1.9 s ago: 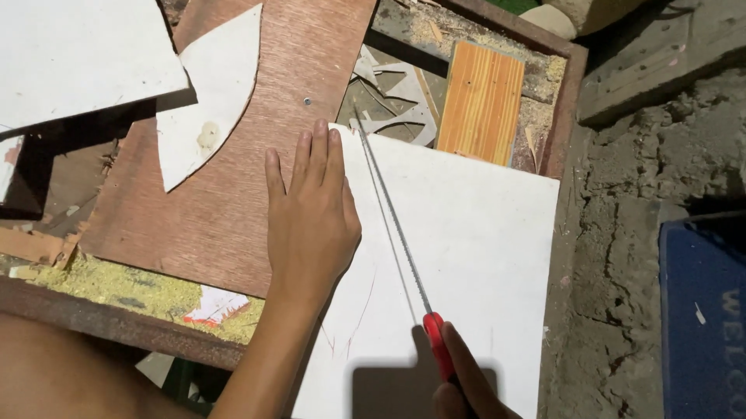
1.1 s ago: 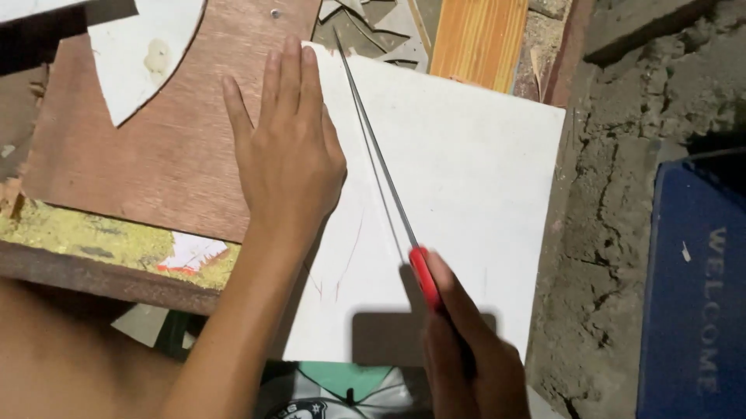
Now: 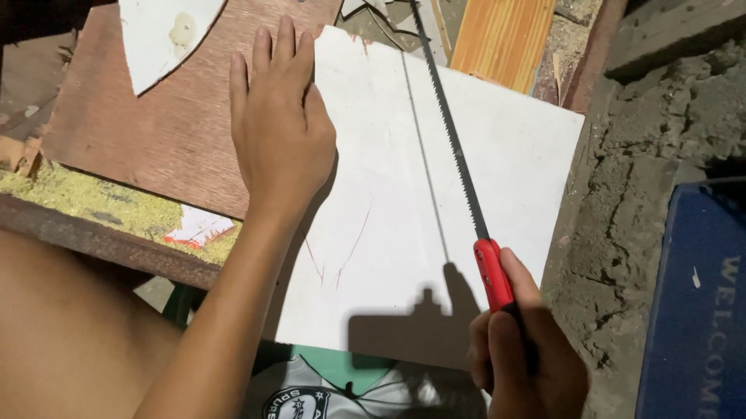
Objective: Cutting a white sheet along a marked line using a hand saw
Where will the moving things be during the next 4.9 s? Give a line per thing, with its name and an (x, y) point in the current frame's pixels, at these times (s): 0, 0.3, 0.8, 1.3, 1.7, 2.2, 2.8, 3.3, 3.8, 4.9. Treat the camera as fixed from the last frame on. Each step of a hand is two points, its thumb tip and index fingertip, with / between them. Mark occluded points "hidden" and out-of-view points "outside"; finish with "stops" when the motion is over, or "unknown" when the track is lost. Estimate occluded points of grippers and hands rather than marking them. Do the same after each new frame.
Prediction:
hand saw with red and black handle: (471, 200) (439, 228) (437, 229) (420, 199) (414, 189) (392, 152) (429, 207) (441, 192) (443, 194) (437, 196)
white sheet with red marked lines: (422, 212) (424, 212) (425, 211) (423, 212) (425, 210) (427, 209) (437, 230) (427, 221) (422, 227) (421, 218)
left hand: (304, 95)/(313, 28) (302, 97)/(315, 24) (324, 87)/(308, 28) (326, 86)/(309, 30) (325, 83)/(307, 26) (326, 83)/(303, 25) (336, 102)/(327, 41) (332, 127)/(307, 83) (324, 162)/(301, 163) (286, 272)/(261, 263)
right hand: (499, 313)/(497, 250) (477, 332)/(468, 279) (478, 332)/(464, 279) (458, 302)/(455, 246) (453, 292)/(449, 233) (431, 246)/(426, 195) (465, 304)/(463, 245) (479, 287)/(468, 240) (482, 286)/(473, 235) (477, 284)/(463, 234)

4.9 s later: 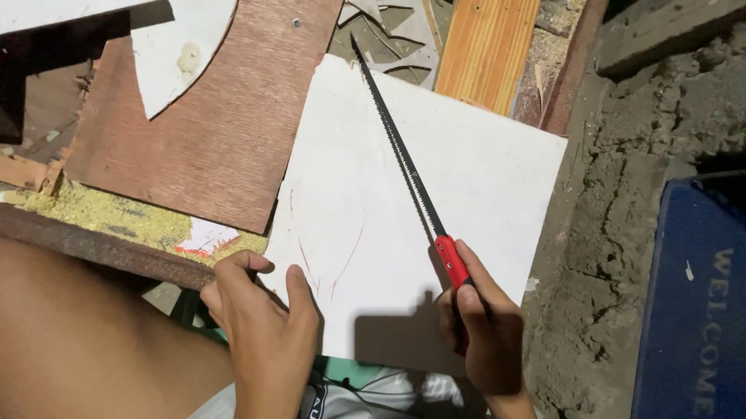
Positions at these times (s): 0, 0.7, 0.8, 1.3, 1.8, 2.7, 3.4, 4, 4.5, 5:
hand saw with red and black handle: (428, 204) (415, 208) (415, 208) (413, 209) (402, 191) hidden (406, 189) (437, 180) (416, 170) (399, 198)
white sheet with red marked lines: (414, 223) (412, 223) (414, 224) (414, 222) (416, 223) (414, 220) (411, 237) (404, 241) (404, 229) (403, 218)
left hand: (289, 277)/(267, 270) (333, 104)/(318, 40) (333, 104)/(318, 39) (332, 102)/(315, 40) (331, 105)/(312, 41) (332, 100)/(311, 36) (337, 157)/(305, 98) (308, 177)/(287, 176) (316, 122)/(298, 61) (330, 97)/(323, 30)
right hand: (465, 285)/(453, 238) (448, 292)/(446, 244) (449, 297)/(447, 247) (446, 303)/(447, 251) (439, 287)/(434, 234) unknown

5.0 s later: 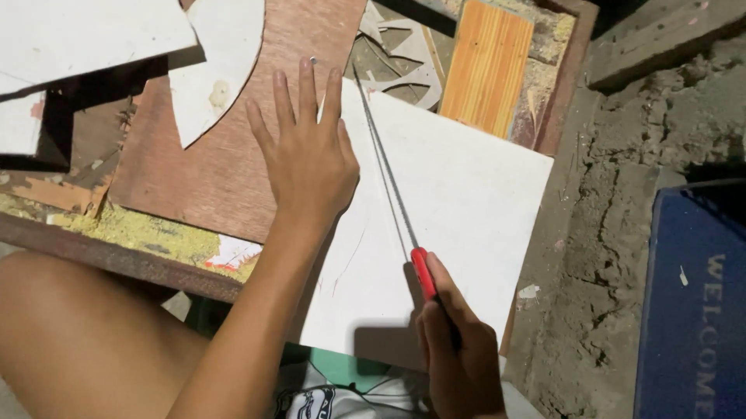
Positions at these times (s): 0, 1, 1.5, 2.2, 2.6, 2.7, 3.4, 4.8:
hand saw with red and black handle: (407, 218) (401, 206) (420, 229) (412, 224) (399, 200) (419, 241) (394, 185) (378, 186)
white sheet with red marked lines: (408, 233) (417, 234) (415, 235) (418, 233) (417, 237) (417, 236) (412, 246) (387, 249)
left hand: (342, 126)/(337, 69) (339, 123)/(338, 70) (341, 125)/(337, 67) (342, 126)/(337, 71) (344, 128)/(340, 71) (344, 125)/(342, 69) (343, 128)/(335, 74) (245, 275)/(223, 254)
right hand: (433, 299)/(426, 251) (432, 283)/(425, 235) (445, 304)/(432, 254) (438, 303)/(425, 256) (425, 280)/(419, 233) (439, 315)/(434, 266) (414, 265)/(409, 220) (386, 262)/(397, 216)

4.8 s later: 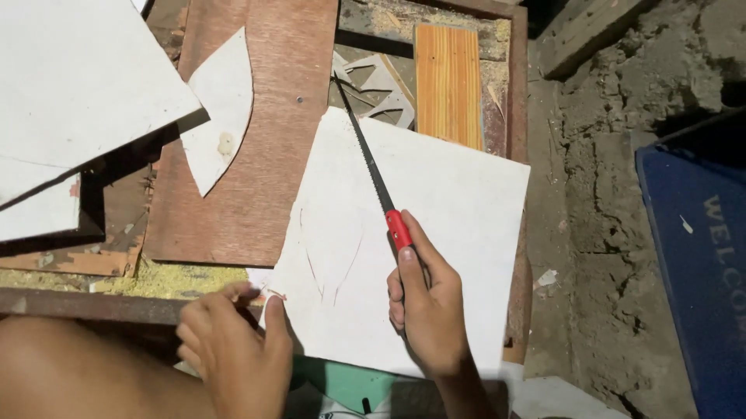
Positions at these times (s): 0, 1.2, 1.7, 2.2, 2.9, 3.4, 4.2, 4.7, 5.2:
hand saw with red and black handle: (381, 186) (389, 212) (388, 212) (382, 192) (381, 195) (394, 221) (405, 222) (423, 232) (408, 245)
white sheet with red marked lines: (402, 247) (406, 249) (406, 243) (407, 242) (410, 245) (405, 256) (416, 229) (413, 229) (407, 238)
left hand: (279, 298)/(255, 284) (333, 123)/(319, 82) (333, 122)/(317, 82) (331, 122)/(316, 81) (330, 123)/(318, 83) (334, 123)/(317, 80) (334, 134)/(332, 85) (336, 140)/(335, 94) (335, 139)/(336, 96)
right hand: (404, 250)/(404, 211) (413, 277)/(405, 237) (412, 281)/(408, 241) (407, 269)/(399, 230) (400, 267)/(397, 228) (412, 289)/(410, 250) (416, 302)/(435, 258) (438, 317)/(444, 276) (431, 333)/(439, 292)

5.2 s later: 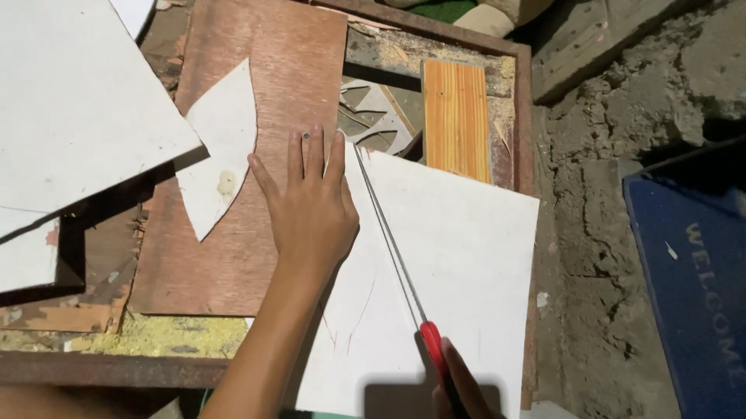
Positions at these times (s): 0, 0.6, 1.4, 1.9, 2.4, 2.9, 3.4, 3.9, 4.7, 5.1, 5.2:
hand saw with red and black handle: (414, 291) (418, 288) (435, 311) (417, 283) (410, 272) (402, 250) (403, 257) (407, 252) (402, 266) (399, 248) (395, 245)
right hand: (439, 388)/(448, 344) (446, 388)/(453, 341) (461, 411)/(463, 356) (445, 381)/(451, 335) (434, 361)/(442, 316) (425, 344)/(426, 298) (427, 343)/(425, 295) (433, 340)/(433, 295) (426, 353)/(432, 305) (418, 333)/(417, 286) (417, 329)/(414, 281)

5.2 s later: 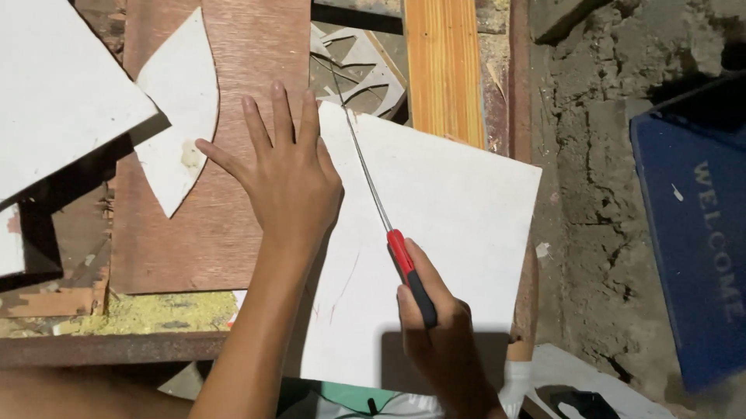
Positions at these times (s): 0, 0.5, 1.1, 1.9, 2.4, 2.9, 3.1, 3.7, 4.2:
hand saw with red and black handle: (381, 206) (385, 206) (379, 203) (385, 218) (394, 223) (394, 200) (392, 205) (388, 199) (385, 200)
white sheet with red marked lines: (406, 254) (411, 257) (402, 254) (410, 252) (413, 256) (405, 272) (404, 278) (411, 268) (416, 255)
left hand: (314, 139)/(312, 92) (331, 165)/(321, 112) (327, 160)/(314, 107) (331, 162)/(321, 109) (334, 160)/(326, 110) (331, 202)/(298, 149) (337, 331)/(263, 268) (370, 387)/(296, 304) (390, 377)/(319, 330)
right hand: (407, 291)/(404, 242) (407, 294)/(401, 243) (405, 292)/(412, 238) (407, 303)/(410, 251) (413, 310)/(413, 255) (412, 294)/(416, 240) (413, 295)/(417, 240) (413, 288)/(419, 233) (418, 281)/(415, 227)

